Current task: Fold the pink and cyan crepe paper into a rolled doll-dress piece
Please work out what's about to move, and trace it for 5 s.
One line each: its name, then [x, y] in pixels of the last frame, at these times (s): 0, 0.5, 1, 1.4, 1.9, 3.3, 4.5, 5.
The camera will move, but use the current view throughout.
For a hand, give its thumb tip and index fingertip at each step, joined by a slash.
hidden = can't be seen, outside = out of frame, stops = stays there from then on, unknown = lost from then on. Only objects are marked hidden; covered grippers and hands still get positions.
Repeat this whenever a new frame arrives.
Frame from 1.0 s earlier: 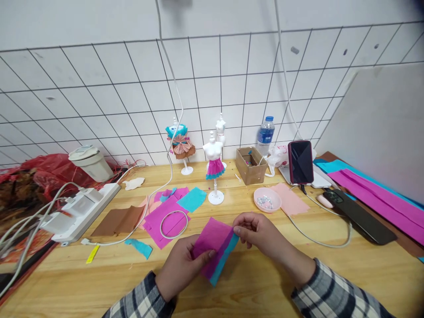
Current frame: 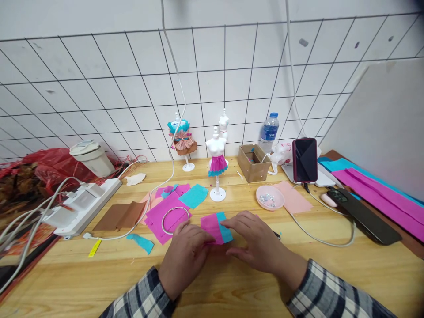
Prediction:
pink and cyan crepe paper: [217, 229] [224, 238] [225, 238] [218, 229] [215, 231] [223, 281] [229, 285] [231, 286]
left hand: [206, 245]/[215, 244] [212, 235]/[209, 234] [211, 233]/[209, 230] [204, 226]/[202, 217] [204, 226]/[200, 213] [217, 246]/[220, 247] [217, 246]/[222, 252] [216, 250]/[222, 252]
right hand: [228, 251]/[222, 229] [231, 228]/[234, 231] [235, 222]/[231, 221] [241, 229]/[233, 221] [244, 225]/[232, 225] [229, 243]/[222, 235] [231, 245]/[225, 245] [236, 253]/[225, 246]

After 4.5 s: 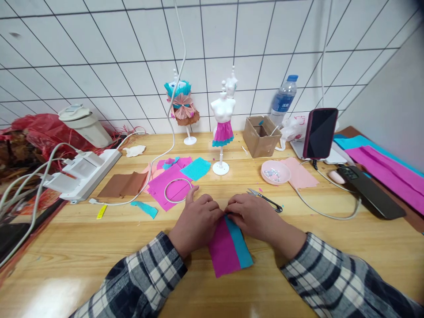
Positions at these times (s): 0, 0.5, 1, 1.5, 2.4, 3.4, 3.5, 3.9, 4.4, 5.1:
left hand: [218, 214]/[222, 220] [217, 217]/[223, 220] [216, 218]/[224, 218] [218, 220]/[224, 219] [209, 216]/[213, 220] [219, 229]/[221, 219] [218, 229]/[219, 219] [213, 226]/[213, 219] [209, 225]/[210, 219] [225, 210]/[222, 213]
right hand: [232, 214]/[226, 214] [236, 220]/[225, 215] [240, 216]/[228, 209] [241, 221]/[230, 216] [237, 222]/[227, 217] [238, 223]/[229, 218] [238, 224]/[229, 218] [239, 223]/[228, 217] [242, 216]/[227, 209] [232, 211]/[232, 211]

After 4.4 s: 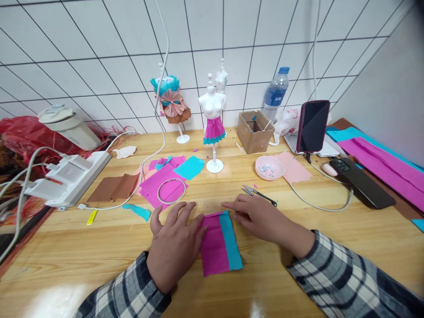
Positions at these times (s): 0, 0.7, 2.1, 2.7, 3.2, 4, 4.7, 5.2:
thin white tape roll: [172, 190] [172, 190] [221, 200] [215, 209] [213, 208] [213, 208] [209, 209] [212, 212]
left hand: [203, 225]/[205, 219] [219, 208]/[217, 212] [215, 214]/[213, 211] [220, 230]/[229, 221] [219, 227]/[229, 223] [222, 229]/[228, 218] [217, 225]/[221, 219] [217, 225]/[222, 224]
right hand: [237, 214]/[222, 208] [227, 209]/[227, 209] [231, 218]/[227, 195] [227, 225]/[224, 208] [229, 224]/[229, 221] [228, 225]/[237, 223] [229, 220]/[223, 213] [227, 222]/[226, 225]

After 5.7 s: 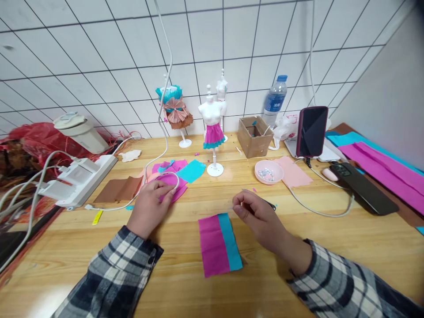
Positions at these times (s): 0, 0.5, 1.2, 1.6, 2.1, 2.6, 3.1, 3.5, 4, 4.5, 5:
left hand: [177, 191]/[177, 189] [191, 203]/[195, 196] [215, 217]/[217, 223] [220, 228]/[227, 220] [218, 223]/[219, 226] [214, 223]/[218, 226] [215, 222]/[217, 226] [215, 225]/[215, 233] [214, 228]/[218, 232] [210, 223]/[214, 226] [207, 222]/[213, 223]
right hand: [233, 208]/[235, 214] [229, 216]/[231, 222] [228, 219]/[222, 210] [227, 220]/[221, 219] [221, 221]/[216, 224] [221, 224]/[214, 221] [221, 225]/[214, 221] [220, 226]/[215, 225] [240, 195]/[248, 202] [264, 119]/[260, 119] [250, 150]/[245, 151]

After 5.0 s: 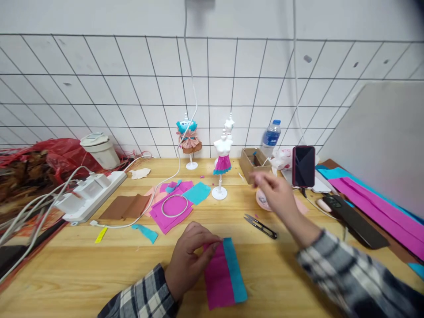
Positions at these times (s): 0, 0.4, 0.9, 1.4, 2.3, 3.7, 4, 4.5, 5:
pink and cyan crepe paper: [224, 273] [224, 273] [224, 273] [224, 273] [224, 273] [218, 289] [217, 287] [223, 285] [225, 285]
left hand: [216, 244]/[222, 245] [219, 247]/[226, 246] [220, 247]/[228, 249] [222, 245]/[226, 246] [222, 251]/[231, 246] [228, 252]/[227, 257] [230, 252]/[229, 258] [230, 248]/[226, 254] [231, 247]/[229, 252]
right hand: [255, 179]/[250, 178] [228, 242]/[224, 242] [228, 245]/[228, 246] [232, 244]/[228, 245] [233, 237]/[233, 243] [241, 257]/[232, 255] [241, 257]/[231, 255] [247, 254]/[230, 252] [235, 250]/[230, 242]

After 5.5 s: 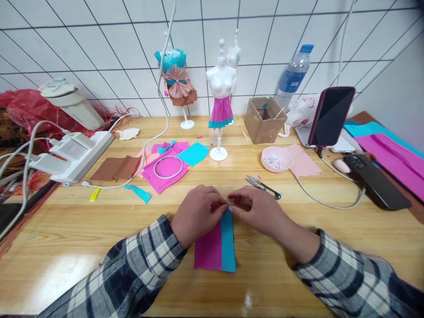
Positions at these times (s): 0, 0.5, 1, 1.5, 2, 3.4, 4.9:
pink and cyan crepe paper: [216, 240] [222, 241] [224, 242] [224, 240] [224, 241] [226, 243] [216, 243]
left hand: [224, 206]/[225, 210] [226, 210]/[227, 205] [221, 210]/[222, 212] [222, 209]/[223, 213] [223, 210]/[225, 213] [221, 217]/[227, 215] [223, 219]/[223, 219]
right hand: [230, 208]/[228, 203] [236, 210]/[234, 210] [234, 208]/[229, 202] [236, 207]/[231, 199] [236, 208]/[230, 205] [243, 208]/[233, 205] [233, 212]/[229, 214]

